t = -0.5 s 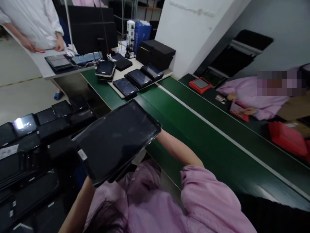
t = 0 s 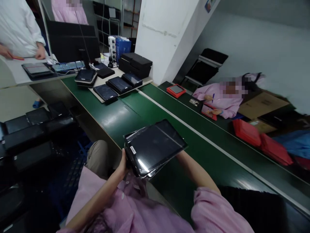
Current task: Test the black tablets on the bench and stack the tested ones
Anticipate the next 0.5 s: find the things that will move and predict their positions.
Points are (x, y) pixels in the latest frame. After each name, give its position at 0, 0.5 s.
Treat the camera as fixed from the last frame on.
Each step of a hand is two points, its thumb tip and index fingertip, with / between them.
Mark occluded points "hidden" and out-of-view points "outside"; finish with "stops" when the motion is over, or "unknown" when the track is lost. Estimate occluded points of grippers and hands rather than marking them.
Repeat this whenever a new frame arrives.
stack of black tablets: (155, 148) (152, 141)

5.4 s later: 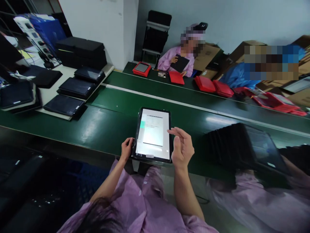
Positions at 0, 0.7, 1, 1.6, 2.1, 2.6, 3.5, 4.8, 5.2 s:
left hand: (134, 138)/(135, 141) (137, 124)/(139, 125) (137, 124)/(139, 125) (140, 127)/(139, 120) (143, 129)/(139, 119) (137, 126)/(138, 123) (131, 141)/(137, 132) (133, 142)/(139, 135) (133, 142)/(139, 136)
right hand: (177, 138)/(176, 129) (175, 127)/(169, 121) (174, 128)/(163, 125) (178, 128)/(165, 126) (171, 136)/(161, 128) (172, 132)/(162, 127) (159, 159)/(174, 135) (175, 130)/(173, 123) (173, 130)/(168, 124)

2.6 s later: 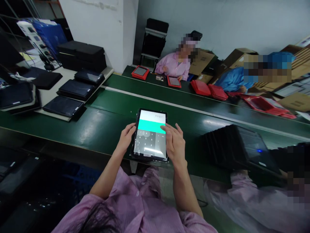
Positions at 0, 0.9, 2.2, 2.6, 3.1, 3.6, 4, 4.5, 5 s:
black tablet: (151, 135) (153, 134) (153, 133) (153, 134) (153, 134) (153, 135) (153, 135) (159, 134) (189, 135)
left hand: (135, 127)/(137, 124) (130, 140)/(136, 133) (132, 141)/(137, 135) (131, 142)/(137, 136) (131, 142)/(137, 136) (131, 142)/(137, 137) (131, 142)/(137, 137) (142, 131)/(145, 131) (157, 120)/(156, 117)
right hand: (168, 132)/(159, 128) (156, 158)/(171, 136) (171, 130)/(170, 123) (169, 130)/(165, 125) (164, 120)/(161, 114) (167, 121)/(163, 116) (167, 122)/(159, 121) (171, 127)/(167, 125) (195, 136)/(193, 137)

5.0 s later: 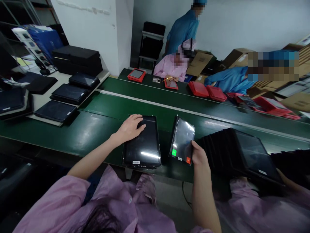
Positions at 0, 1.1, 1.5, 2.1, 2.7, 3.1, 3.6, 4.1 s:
black tablet: (183, 140) (167, 148) stops
left hand: (147, 125)/(146, 121) (121, 116)/(123, 115) (113, 150)/(117, 146) (117, 154)/(119, 152) (119, 158)/(119, 153) (117, 159)/(119, 152) (110, 147)/(118, 142) (127, 130)/(127, 127)
right hand: (190, 140)/(188, 141) (148, 157)/(143, 157) (147, 160)/(144, 156) (159, 150)/(157, 140) (139, 171)/(132, 165) (141, 168)/(133, 157) (146, 178)/(136, 158) (141, 180)/(133, 165)

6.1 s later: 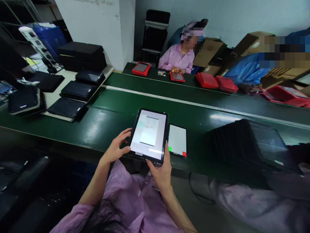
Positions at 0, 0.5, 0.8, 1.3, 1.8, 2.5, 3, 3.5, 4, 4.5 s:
left hand: (134, 147)/(134, 133) (131, 130)/(134, 129) (131, 129)/(135, 129) (130, 131)/(134, 130) (135, 127)/(136, 123) (131, 130)/(134, 128) (127, 146)/(131, 143) (126, 147)/(130, 144) (125, 148)/(130, 144) (124, 148)/(130, 145)
right hand: (148, 157)/(167, 143) (168, 148)/(171, 134) (164, 135)/(160, 128) (160, 134)/(155, 127) (149, 138)/(145, 131) (161, 134)/(157, 128) (161, 132)/(155, 128) (170, 134)/(163, 130) (165, 132)/(161, 126) (164, 133)/(163, 126)

